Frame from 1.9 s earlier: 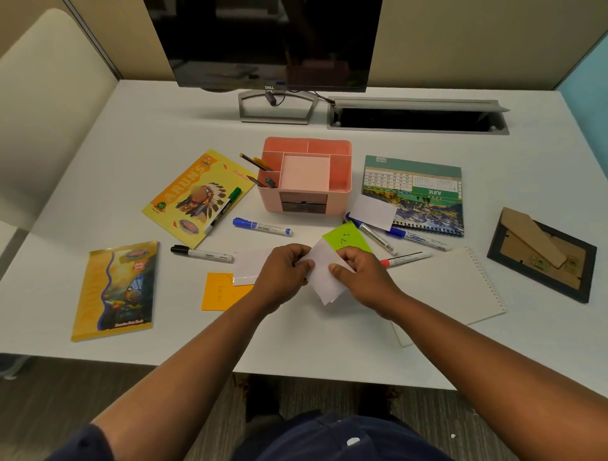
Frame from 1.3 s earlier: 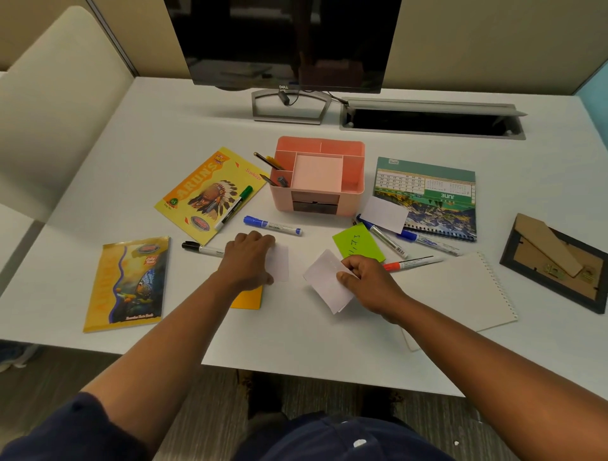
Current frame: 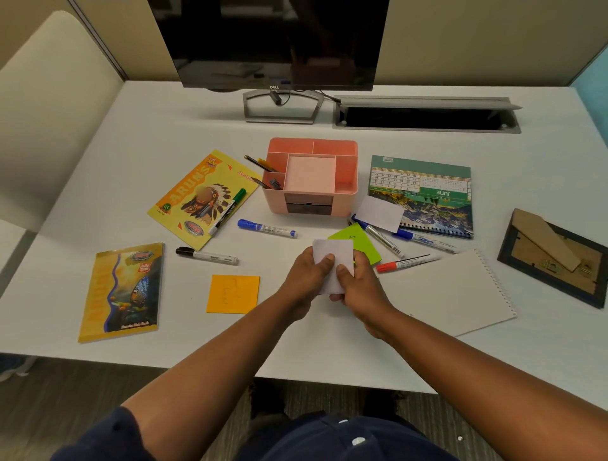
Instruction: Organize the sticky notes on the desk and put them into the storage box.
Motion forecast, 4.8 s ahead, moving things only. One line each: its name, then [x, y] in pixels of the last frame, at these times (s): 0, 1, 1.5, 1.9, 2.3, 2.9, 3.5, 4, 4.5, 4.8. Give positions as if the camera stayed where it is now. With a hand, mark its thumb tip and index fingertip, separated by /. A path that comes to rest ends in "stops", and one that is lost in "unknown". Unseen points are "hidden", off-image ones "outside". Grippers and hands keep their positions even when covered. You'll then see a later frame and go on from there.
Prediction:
white sticky note stack: [333, 263] [312, 263] [314, 265] [313, 265] [315, 259] [326, 248] [331, 240] [308, 155] [298, 136] [299, 149]
white sticky note: [379, 213] [379, 213] [378, 214] [372, 215] [376, 212] [338, 245] [332, 240] hidden hidden hidden
left hand: [330, 255]/[331, 248] [310, 266]/[307, 256] [311, 267]/[308, 258] [312, 267]/[308, 258] [312, 260]/[310, 248] [314, 236]/[318, 233] [327, 231]/[319, 220] [297, 144]/[305, 139] [281, 126]/[290, 125] [283, 147]/[295, 144]
right hand: [341, 262]/[346, 247] [377, 249]/[378, 231] [380, 242]/[377, 226] [389, 237]/[385, 239] [396, 216]/[390, 216] [352, 246]/[352, 242] [343, 241]/[342, 230] [337, 202]/[342, 168] [344, 208]/[340, 184] [346, 208]/[340, 186]

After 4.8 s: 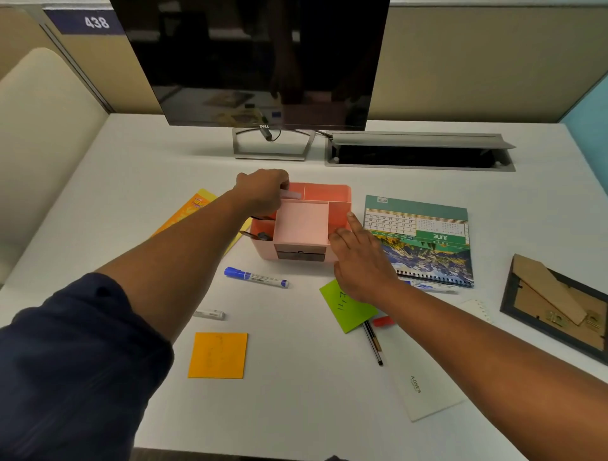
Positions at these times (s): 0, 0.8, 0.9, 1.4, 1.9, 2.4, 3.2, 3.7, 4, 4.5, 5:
green sticky note pad: [348, 306] [348, 306] [348, 306] [353, 306] [347, 322] [317, 331] [312, 335] [308, 338] [308, 326] [312, 323] [321, 327]
orange sticky note pad: [219, 355] [219, 355] [219, 355] [219, 355] [219, 355] [219, 355] [225, 365] [258, 345] [278, 328] [304, 324] [315, 321]
left hand: [273, 194]/[285, 190] [305, 225]/[321, 215] [314, 243]/[325, 235] [339, 319]/[331, 283] [332, 333]/[326, 294] [231, 344]/[246, 322] [229, 362]/[237, 336] [265, 318]/[267, 315] [269, 300]/[284, 297] [306, 304]/[303, 291] [318, 304]/[316, 291]
right hand: [341, 260]/[333, 235] [347, 258]/[337, 220] [360, 262]/[354, 226] [369, 316]/[375, 302] [357, 318]/[357, 315] [334, 321]/[332, 321] [328, 328]/[328, 333] [324, 336]/[322, 335] [324, 331]/[324, 327] [319, 327]/[331, 294] [332, 311]/[339, 273]

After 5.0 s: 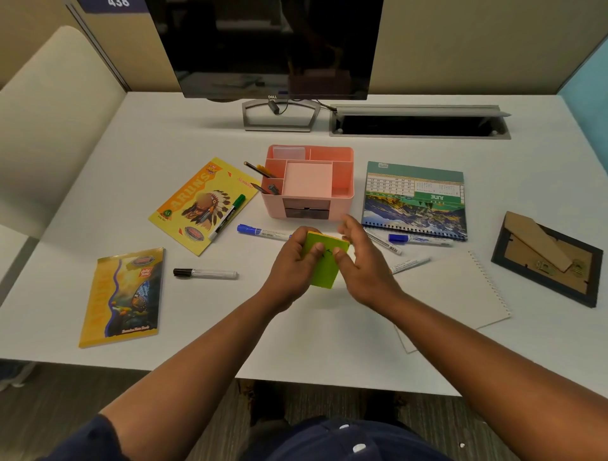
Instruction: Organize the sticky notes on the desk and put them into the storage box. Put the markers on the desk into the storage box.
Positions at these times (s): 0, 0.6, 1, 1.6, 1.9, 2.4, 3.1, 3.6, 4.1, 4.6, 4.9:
green sticky note pad: [325, 259] [338, 218] [347, 150] [328, 156] [325, 159] [336, 158] stops
orange sticky note pad: [320, 255] [332, 205] [340, 143] [326, 151] [324, 156] [335, 156] stops
long dark pencil: [358, 246] [358, 246] [358, 246] [358, 246] [358, 246] [358, 246] [358, 246] [364, 254] [350, 262] [350, 263] [350, 256]
short black pencil: [371, 286] [371, 286] [371, 286] [371, 286] [371, 286] [371, 286] [371, 286] [365, 281] [356, 294] [321, 282] [315, 281]
left hand: [322, 244]/[321, 234] [309, 188]/[313, 178] [314, 201]/[320, 194] [314, 203]/[318, 193] [315, 204]/[318, 194] [314, 205]/[318, 194] [346, 260]/[352, 250] [369, 272]/[352, 277] [352, 285]/[340, 282] [331, 273]/[317, 275] [320, 272]/[313, 268]
right hand: [335, 248]/[341, 216] [360, 210]/[353, 211] [375, 151]/[364, 141] [343, 158]/[341, 151] [338, 172]/[340, 158] [360, 194]/[357, 183] [376, 275]/[375, 280] [366, 284]/[375, 290] [359, 293]/[371, 298] [350, 280]/[358, 284] [343, 272]/[351, 275]

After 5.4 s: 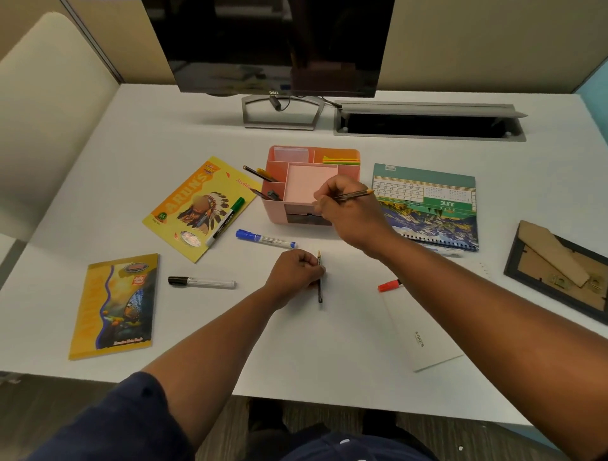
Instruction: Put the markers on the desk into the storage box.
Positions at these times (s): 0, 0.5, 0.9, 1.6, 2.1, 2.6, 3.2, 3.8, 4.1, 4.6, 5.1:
long dark pencil: [350, 196] [290, 170] [264, 175] stops
short black pencil: [319, 278] [319, 276] [319, 276] [333, 248] [287, 180] [263, 194] stops
red-capped marker: [393, 285] [393, 285] [393, 285] [393, 285] [393, 285] [393, 285] [403, 282] [389, 267] [374, 265] [366, 271] [387, 272]
blue-capped marker: [266, 240] [266, 240] [266, 240] [266, 240] [266, 240] [266, 240] [266, 240] [265, 239] [275, 254] [333, 268] [340, 249]
left hand: [322, 271]/[316, 270] [318, 271]/[315, 269] [318, 270]/[316, 268] [323, 242]/[329, 242] [324, 253]/[327, 252] [321, 256]/[326, 255] [332, 274]/[332, 262] [281, 260]/[292, 228] [291, 259]/[305, 245] [344, 276]/[351, 271] [339, 240]/[331, 232]
right hand: [321, 197]/[319, 198] [285, 176]/[280, 179] [291, 184]/[285, 169] [323, 225]/[324, 234] [291, 174]/[287, 170] [309, 203]/[305, 191] [401, 284]/[390, 275] [395, 277]/[379, 261] [371, 270]/[363, 251] [351, 268]/[348, 258] [363, 254]/[358, 258]

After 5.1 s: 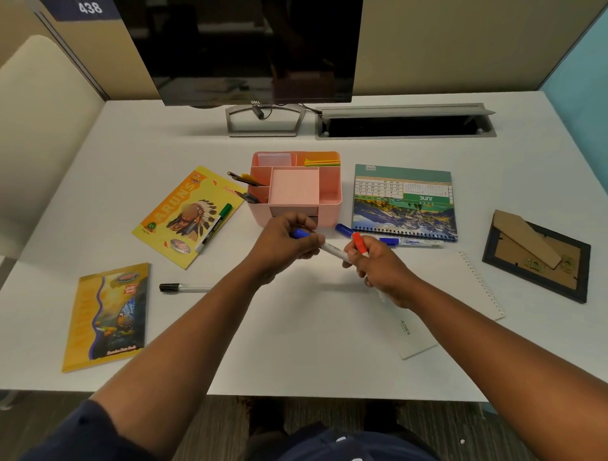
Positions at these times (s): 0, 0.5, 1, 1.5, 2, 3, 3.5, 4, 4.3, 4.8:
red-capped marker: [370, 264] [354, 257] [344, 176] [323, 198] stops
blue-capped marker: [324, 245] [300, 251] [292, 255] [296, 253] [329, 235] [332, 197] stops
blue-capped marker: [347, 232] [347, 232] [347, 232] [347, 232] [347, 232] [347, 232] [355, 239] [351, 264] [348, 203] [331, 191]
left hand: [322, 237]/[315, 230] [315, 218]/[305, 189] [306, 221]/[305, 191] [308, 217]/[305, 192] [322, 201]/[320, 201] [314, 222]/[313, 207] [311, 228]/[313, 208] [305, 230]/[311, 206] stops
right hand: [346, 249]/[342, 253] [343, 232]/[346, 250] [347, 177]/[346, 161] [339, 209]/[335, 197] [324, 228]/[324, 205] [344, 206]/[338, 193] [359, 250]/[351, 240] [342, 264]/[334, 253] [345, 204]/[345, 185] [342, 198]/[340, 178]

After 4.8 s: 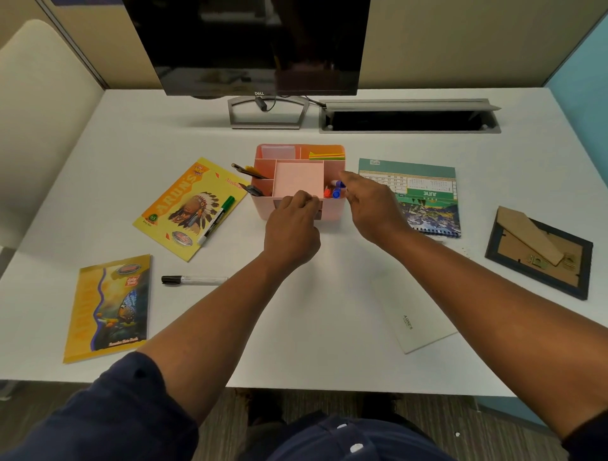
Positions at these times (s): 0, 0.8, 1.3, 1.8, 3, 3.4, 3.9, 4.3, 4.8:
blue-capped marker: [419, 240] [415, 244] [385, 202] [345, 181] [344, 186] [344, 186] [344, 186] hidden hidden
black-capped marker: [195, 280] [195, 280] [195, 280] [195, 280] [190, 280] [234, 268] [282, 247] [326, 204] [334, 184]
left hand: [310, 225]/[317, 198] [309, 225]/[316, 200] [309, 223]/[316, 199] [310, 223]/[317, 200] [225, 284]/[239, 265] [241, 272]/[251, 260] [265, 235]/[260, 226] [305, 225]/[296, 195] [302, 232]/[295, 190]
right hand: [347, 192]/[346, 172] [401, 251]/[391, 244] [381, 206]/[377, 192] [354, 183]/[351, 170] [315, 268]/[305, 257] [305, 275]/[301, 258] [291, 256]/[295, 252] [326, 194]/[330, 188] [336, 187]/[336, 171]

